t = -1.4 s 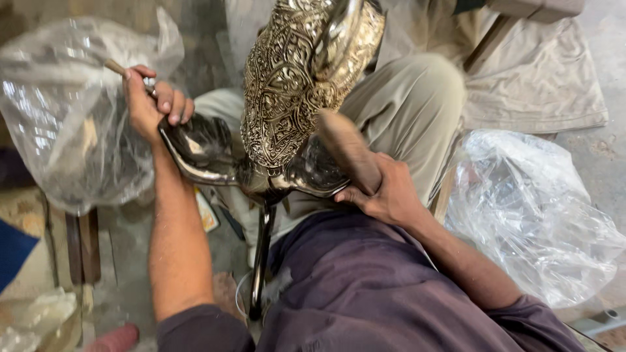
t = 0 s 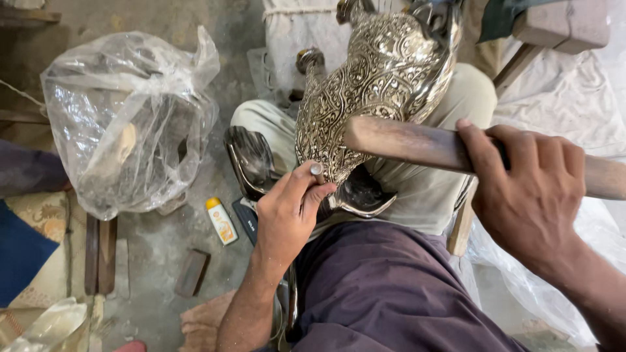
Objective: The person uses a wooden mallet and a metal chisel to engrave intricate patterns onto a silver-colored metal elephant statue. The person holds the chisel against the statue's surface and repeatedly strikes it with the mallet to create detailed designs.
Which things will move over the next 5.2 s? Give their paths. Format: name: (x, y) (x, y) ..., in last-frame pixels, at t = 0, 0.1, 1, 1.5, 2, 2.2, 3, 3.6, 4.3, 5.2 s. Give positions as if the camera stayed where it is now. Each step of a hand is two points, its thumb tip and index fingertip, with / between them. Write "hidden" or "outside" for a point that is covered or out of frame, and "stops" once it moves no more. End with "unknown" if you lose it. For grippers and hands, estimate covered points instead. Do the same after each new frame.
wooden stick mallet: (469, 154) (474, 146) (439, 114) (440, 115) (431, 124) (435, 120) (458, 139) (407, 114) (434, 95) (427, 95)
small metal chisel: (318, 175) (322, 171) (326, 167) (329, 165) (330, 164) (332, 163) (290, 165) (302, 172) (309, 159) (318, 152)
left hand: (331, 183)/(317, 162) (334, 182)/(320, 162) (335, 176)/(324, 154) (337, 177)/(326, 151) (337, 177)/(326, 156) (337, 178)/(330, 153) (316, 167)/(304, 159) (322, 171)/(308, 169) (325, 164)/(305, 147) (328, 162)/(315, 140)
right hand: (489, 151)/(470, 121) (482, 148)/(468, 109) (467, 147)/(456, 94) (471, 148)/(456, 95) (474, 151)/(445, 102) (470, 144)/(446, 97) (479, 131)/(457, 97) (434, 114)/(389, 85) (474, 103)/(420, 63) (462, 118)/(431, 68)

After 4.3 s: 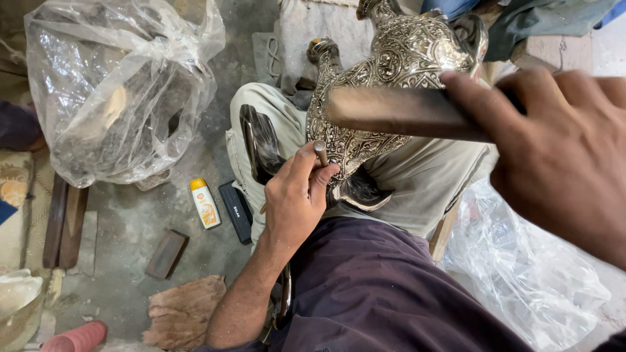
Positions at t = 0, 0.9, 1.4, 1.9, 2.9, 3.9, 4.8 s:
wooden stick mallet: (465, 115) (451, 113) (461, 89) (452, 112) (466, 127) (463, 117) (433, 104)
small metal chisel: (322, 156) (333, 151) (335, 150) (338, 151) (305, 148) (315, 145) (310, 147)
left hand: (338, 165)/(321, 143) (341, 163)/(332, 139) (343, 165)/(334, 137) (341, 168)/(335, 138) (322, 160)/(306, 154) (326, 160)/(311, 134) (324, 158)/(308, 139)
right hand: (501, 130)/(460, 81) (480, 142)/(461, 88) (471, 153)/(479, 97) (484, 160)/(485, 108) (516, 146)/(489, 102) (509, 126)/(480, 95) (467, 107)/(436, 75)

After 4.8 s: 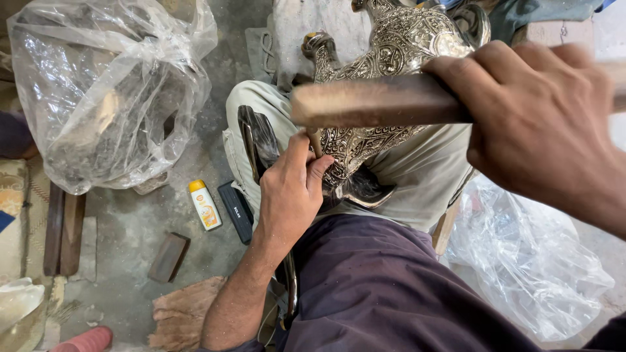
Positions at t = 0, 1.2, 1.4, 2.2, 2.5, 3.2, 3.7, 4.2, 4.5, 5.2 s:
wooden stick mallet: (445, 98) (424, 99) (451, 130) (424, 80) (416, 89) (452, 86) (439, 97) (430, 98) (491, 98) (406, 149)
small metal chisel: (316, 145) (319, 142) (320, 145) (296, 137) (295, 142) (345, 151) (346, 150) (340, 155) (341, 151) (335, 161)
left hand: (331, 156)/(313, 137) (332, 157)/(318, 133) (332, 156)/(318, 133) (317, 153)/(294, 140) (319, 157)/(293, 140) (345, 168)/(345, 142) (343, 171)/(344, 146) (337, 169)/(343, 144) (340, 170)/(343, 144) (336, 169)/(340, 149)
right hand: (481, 100)/(448, 67) (476, 133)/(465, 102) (483, 138)/(470, 111) (461, 111)/(450, 39) (423, 86)/(413, 57) (428, 169)/(466, 145) (426, 171)/(450, 140) (428, 159)/(464, 134) (439, 155)/(468, 129) (437, 176)/(456, 143)

